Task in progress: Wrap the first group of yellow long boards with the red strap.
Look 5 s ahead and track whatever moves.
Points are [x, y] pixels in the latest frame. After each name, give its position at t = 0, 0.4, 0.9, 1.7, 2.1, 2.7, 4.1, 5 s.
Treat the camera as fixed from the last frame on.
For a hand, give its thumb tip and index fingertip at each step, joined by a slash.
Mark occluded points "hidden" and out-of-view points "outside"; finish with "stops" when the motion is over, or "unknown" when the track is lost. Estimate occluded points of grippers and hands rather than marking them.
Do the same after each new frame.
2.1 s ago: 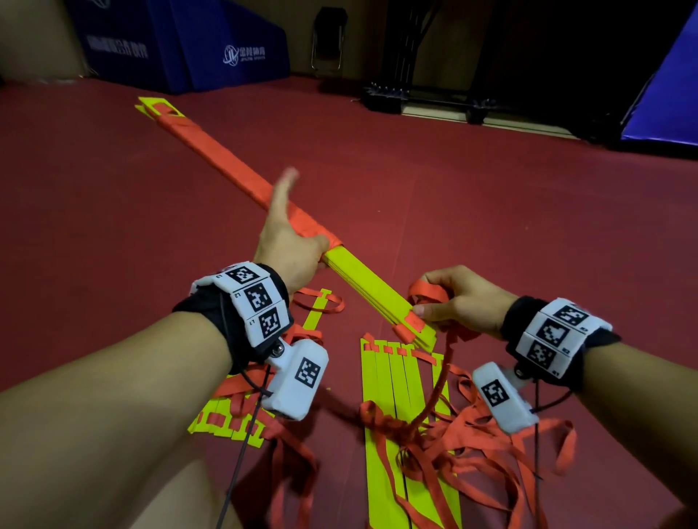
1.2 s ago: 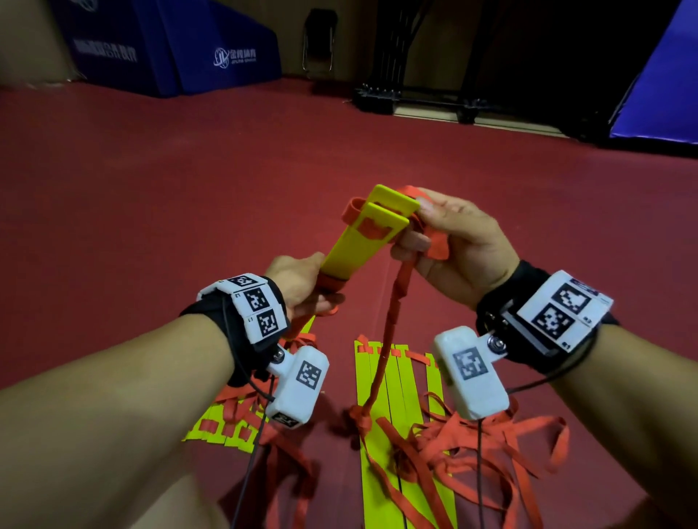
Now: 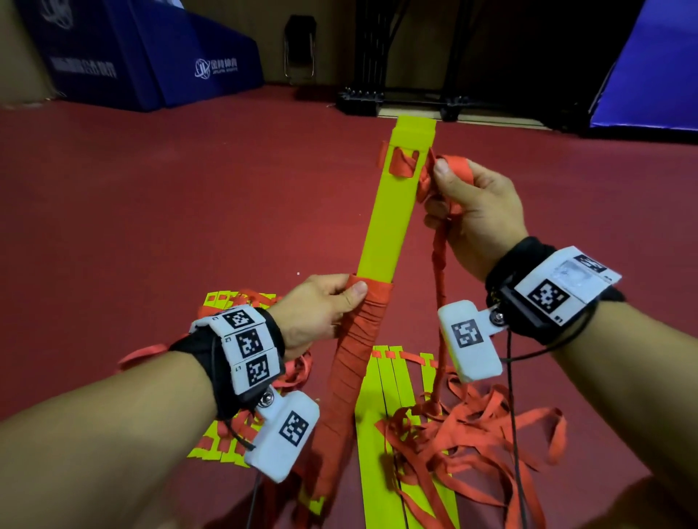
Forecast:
bundle of yellow long boards wrapped in red: [365, 311] [339, 305] [334, 307] [325, 301] [327, 301] [333, 296] [324, 299] [325, 296]
long red strap: [441, 376] [444, 374] [427, 373] [412, 369] [410, 368] [399, 365] [376, 368] [353, 360]
left hand: [365, 287]/[377, 298] [351, 270]/[359, 285] [350, 272]/[357, 289] [335, 261]/[344, 277] [333, 264]/[342, 265] [347, 265]/[364, 271] [334, 231]/[349, 259] [327, 227]/[347, 265]
right hand: [429, 170]/[428, 178] [435, 173]/[420, 181] [437, 224]/[431, 196] [413, 191]/[403, 192] [390, 236]/[386, 222] [381, 224]/[373, 228] [335, 265]/[342, 269] [341, 274]/[349, 281]

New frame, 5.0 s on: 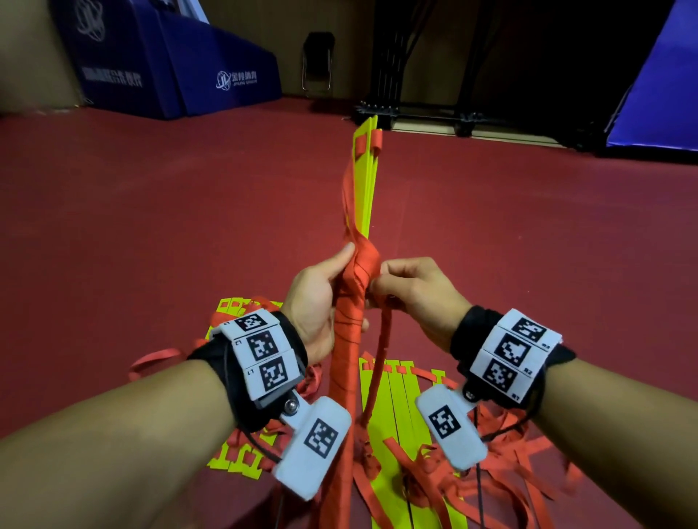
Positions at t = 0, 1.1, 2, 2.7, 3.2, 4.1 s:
bundle of yellow long boards wrapped in red: [349, 311] [353, 304] [371, 310] [360, 310] [348, 303] [345, 319]
long red strap: [376, 376] [395, 379] [399, 375] [387, 369] [401, 372] [375, 397]
left hand: [353, 242]/[373, 281] [352, 232]/[374, 258] [350, 254]/[355, 246] [352, 243]/[369, 254] [330, 231]/[360, 252] [340, 234]/[370, 264]
right hand: [366, 289]/[374, 297] [365, 256]/[354, 243] [369, 261]/[374, 260] [366, 266]/[363, 253] [368, 256]/[372, 272] [388, 314]/[379, 309]

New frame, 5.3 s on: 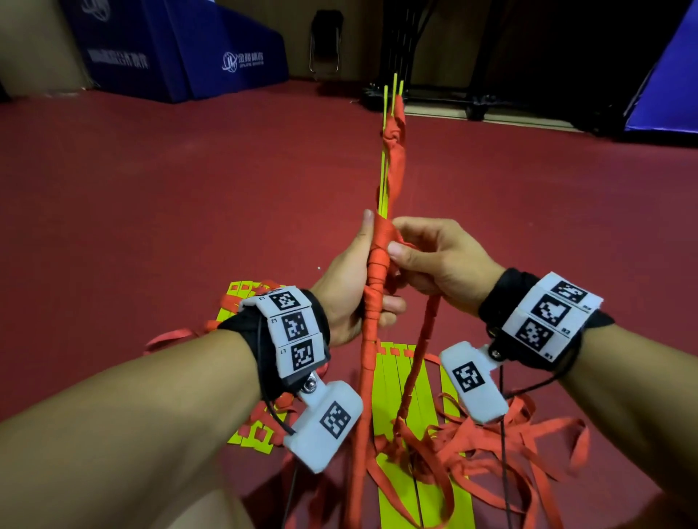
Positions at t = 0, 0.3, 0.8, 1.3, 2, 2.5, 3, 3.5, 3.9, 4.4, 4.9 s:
bundle of yellow long boards wrapped in red: [374, 294] [376, 292] [361, 300] [372, 296] [380, 292] [378, 291] [369, 291] [360, 291] [362, 283] [379, 279] [363, 289]
long red strap: [414, 376] [417, 374] [428, 368] [420, 367] [425, 364] [428, 362] [399, 362] [407, 361] [427, 359] [420, 360] [405, 362]
left hand: [368, 206]/[404, 258] [360, 212]/[416, 256] [362, 216]/[395, 256] [366, 207]/[400, 264] [362, 210]/[422, 249] [381, 230]/[391, 252] [381, 229]/[380, 247] [376, 230]/[380, 238] [372, 215]/[386, 235] [376, 226]/[388, 239] [374, 233]/[391, 243]
right hand: [386, 247]/[376, 243] [381, 248]/[387, 246] [378, 233]/[388, 231] [389, 239]/[378, 242] [388, 239]/[395, 243] [388, 230]/[393, 220] [405, 272]/[409, 275] [390, 251]/[392, 268] [401, 229]/[396, 218] [393, 231]/[401, 250] [391, 253]/[387, 250]

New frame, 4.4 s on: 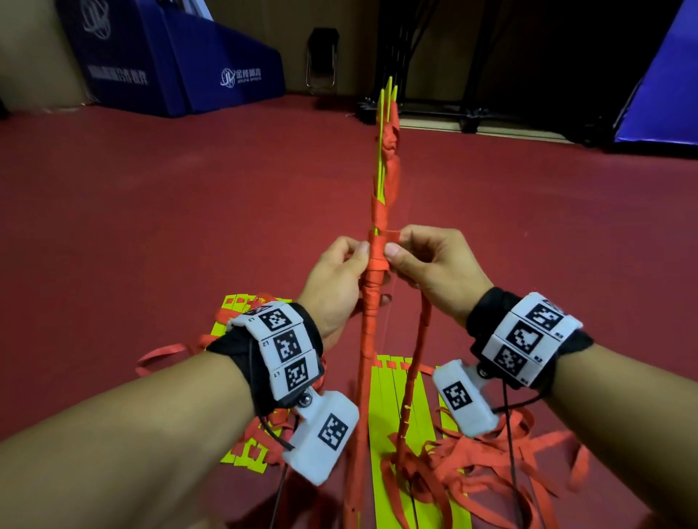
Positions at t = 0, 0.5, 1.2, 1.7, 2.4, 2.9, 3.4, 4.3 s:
bundle of yellow long boards wrapped in red: [371, 294] [355, 305] [330, 311] [324, 315] [342, 307] [360, 309] [358, 304] [335, 312]
long red strap: [412, 376] [397, 378] [401, 387] [424, 464] [404, 385] [406, 383] [406, 381] [397, 375]
left hand: [367, 241]/[379, 255] [365, 249]/[382, 258] [329, 235]/[345, 247] [318, 231]/[338, 248] [355, 242]/[363, 257] [370, 244]/[367, 246] [378, 247]/[391, 266] [343, 233]/[360, 255]
right hand: [384, 246]/[392, 265] [383, 267]/[378, 266] [388, 254]/[382, 265] [361, 302]/[378, 300] [390, 265]/[384, 277] [400, 258]/[394, 261] [377, 255]/[390, 272] [374, 282]/[415, 288]

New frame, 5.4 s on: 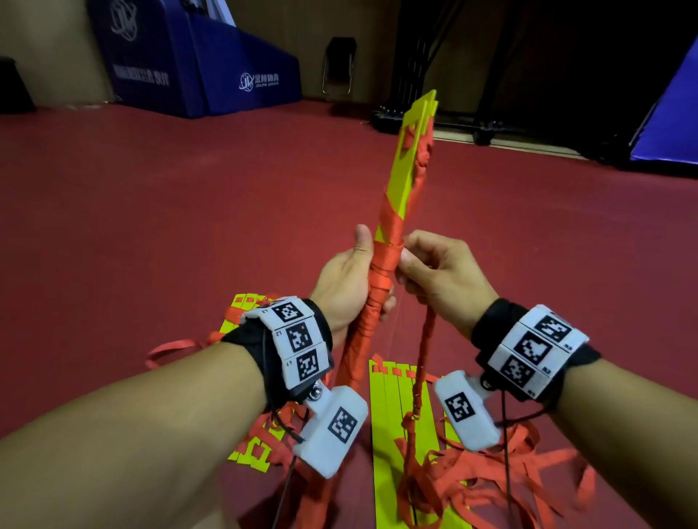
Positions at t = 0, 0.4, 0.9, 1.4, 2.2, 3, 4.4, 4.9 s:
bundle of yellow long boards wrapped in red: [374, 300] [380, 298] [387, 314] [372, 308] [349, 300] [359, 310] [376, 313] [382, 311]
long red strap: [420, 376] [410, 378] [427, 378] [420, 406] [395, 411] [421, 408] [439, 411] [409, 401]
left hand: [363, 221]/[396, 263] [378, 232]/[407, 287] [384, 255]/[393, 272] [377, 259]/[392, 271] [346, 247]/[360, 256] [371, 240]/[375, 258] [387, 246]/[370, 251] [392, 247]/[405, 264]
right hand: [395, 250]/[395, 263] [389, 254]/[383, 266] [393, 249]/[396, 260] [413, 280]/[414, 287] [422, 300]/[412, 314] [394, 253]/[400, 271] [409, 274]/[399, 271] [411, 272]/[391, 271]

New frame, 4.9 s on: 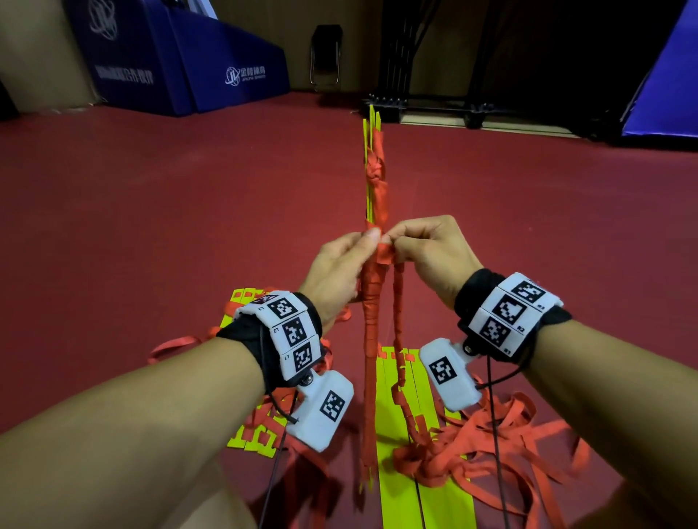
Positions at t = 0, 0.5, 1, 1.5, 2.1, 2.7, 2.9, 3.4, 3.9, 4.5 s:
bundle of yellow long boards wrapped in red: [372, 292] [355, 304] [341, 291] [340, 290] [349, 282] [350, 298] [353, 297] [364, 293] [359, 296] [358, 294]
long red strap: [400, 376] [412, 380] [387, 371] [417, 370] [386, 368] [388, 367] [400, 366] [391, 365] [385, 365] [398, 362]
left hand: [378, 231]/[392, 246] [375, 240]/[377, 238] [364, 240]/[357, 236] [368, 246]/[359, 239] [373, 245]/[365, 238] [406, 253]/[368, 231] [404, 262]/[362, 235] [385, 246]/[389, 239] [374, 228]/[376, 238] [362, 221]/[372, 234]
right hand: [398, 254]/[378, 254] [382, 269]/[370, 239] [381, 240]/[382, 245] [383, 256]/[395, 254] [372, 238]/[381, 261] [378, 234]/[381, 244] [381, 236]/[380, 240] [388, 247]/[379, 238] [376, 239]/[376, 239] [401, 240]/[395, 241]

